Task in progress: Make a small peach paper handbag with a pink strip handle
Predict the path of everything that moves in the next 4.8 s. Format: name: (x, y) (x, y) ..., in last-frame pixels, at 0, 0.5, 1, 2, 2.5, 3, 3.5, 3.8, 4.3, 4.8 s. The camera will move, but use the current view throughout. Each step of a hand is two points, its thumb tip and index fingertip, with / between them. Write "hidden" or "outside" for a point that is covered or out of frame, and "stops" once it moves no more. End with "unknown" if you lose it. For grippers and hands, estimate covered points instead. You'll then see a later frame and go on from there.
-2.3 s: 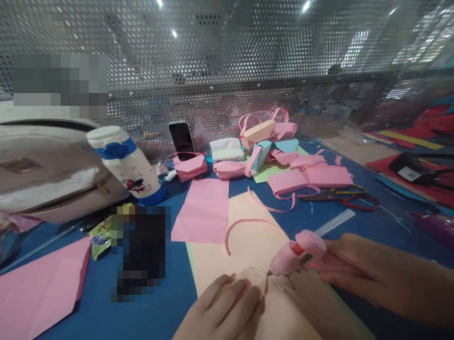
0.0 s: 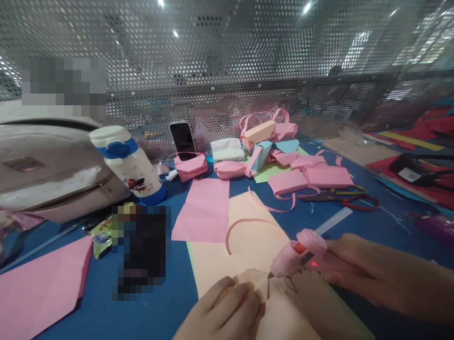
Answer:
pink hot glue gun: (304, 253) (305, 251) (306, 244) (328, 245) (361, 217) (362, 224) (407, 253) stops
peach paper handbag body: (277, 314) (276, 315) (276, 315) (268, 335) outside (250, 338) outside outside outside outside
left hand: (258, 310)/(266, 303) (257, 307)/(265, 300) (252, 310)/(262, 300) (231, 295)/(252, 290) (221, 291)/(239, 290) (219, 288)/(234, 289) (234, 304)/(248, 309) (237, 314)/(249, 325) (225, 285)/(224, 279) (237, 284)/(232, 280)
right hand: (320, 270)/(329, 282) (319, 268)/(330, 281) (320, 263)/(331, 274) (334, 257)/(327, 271) (359, 243)/(340, 232) (358, 239)/(348, 231) (364, 312)/(337, 287) (267, 282)/(261, 268) (262, 287)/(262, 281) (261, 294)/(260, 286)

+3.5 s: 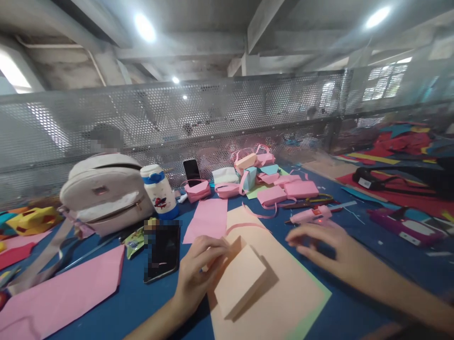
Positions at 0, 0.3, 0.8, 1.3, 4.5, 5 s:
peach paper handbag body: (239, 277) (239, 277) (238, 285) (236, 286) stops
left hand: (225, 253)/(233, 254) (226, 254)/(232, 258) (221, 247)/(219, 241) (228, 249)/(226, 252) unknown
right hand: (295, 249)/(288, 244) (245, 244)/(244, 242) (244, 250)/(246, 253) (243, 254)/(245, 256) stops

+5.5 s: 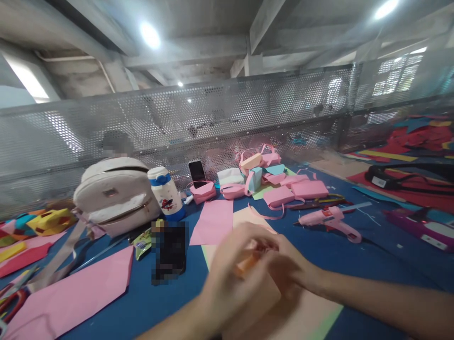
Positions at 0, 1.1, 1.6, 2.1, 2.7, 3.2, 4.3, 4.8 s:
peach paper handbag body: (254, 297) (243, 297) (248, 299) (249, 299) (250, 300) stops
left hand: (265, 254)/(262, 245) (235, 255)/(233, 262) (239, 263)/(239, 273) (240, 266)/(241, 274) (240, 266)/(243, 275) (239, 265)/(243, 273) (240, 266)/(245, 274) (242, 268)/(248, 275)

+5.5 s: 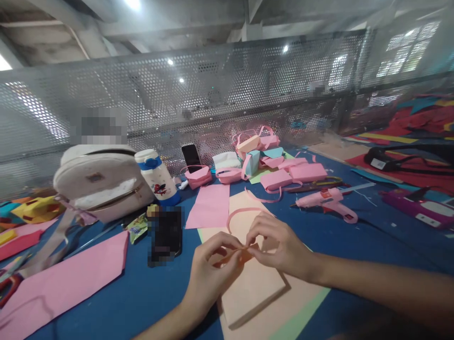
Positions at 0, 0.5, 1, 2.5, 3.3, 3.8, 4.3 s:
peach paper handbag body: (252, 284) (247, 282) (244, 280) (244, 278) (245, 279) (244, 280) (243, 268)
left hand: (238, 250)/(243, 251) (234, 247)/(237, 251) (233, 245)/(234, 250) (234, 242)/(235, 246) (234, 240)/(233, 244) (234, 239)/(233, 244) (232, 234)/(231, 242)
right hand: (250, 247)/(250, 248) (253, 242)/(253, 244) (253, 241)/(253, 242) (250, 237)/(251, 241) (249, 234)/(252, 239) (249, 234)/(249, 239) (248, 232)/(251, 236)

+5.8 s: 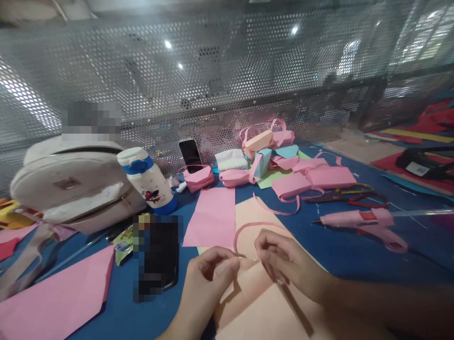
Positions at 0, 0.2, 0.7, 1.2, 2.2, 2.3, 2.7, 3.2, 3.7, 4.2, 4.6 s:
peach paper handbag body: (258, 304) (255, 304) (255, 311) stops
right hand: (254, 249)/(261, 259) (256, 251)/(261, 259) (257, 254)/(260, 256) (267, 242)/(270, 256) (264, 243)/(271, 257) (265, 240)/(272, 256) (260, 246)/(262, 250) (259, 255)/(262, 255) (260, 256)/(265, 253) (260, 256)/(259, 260) (259, 257)/(258, 248)

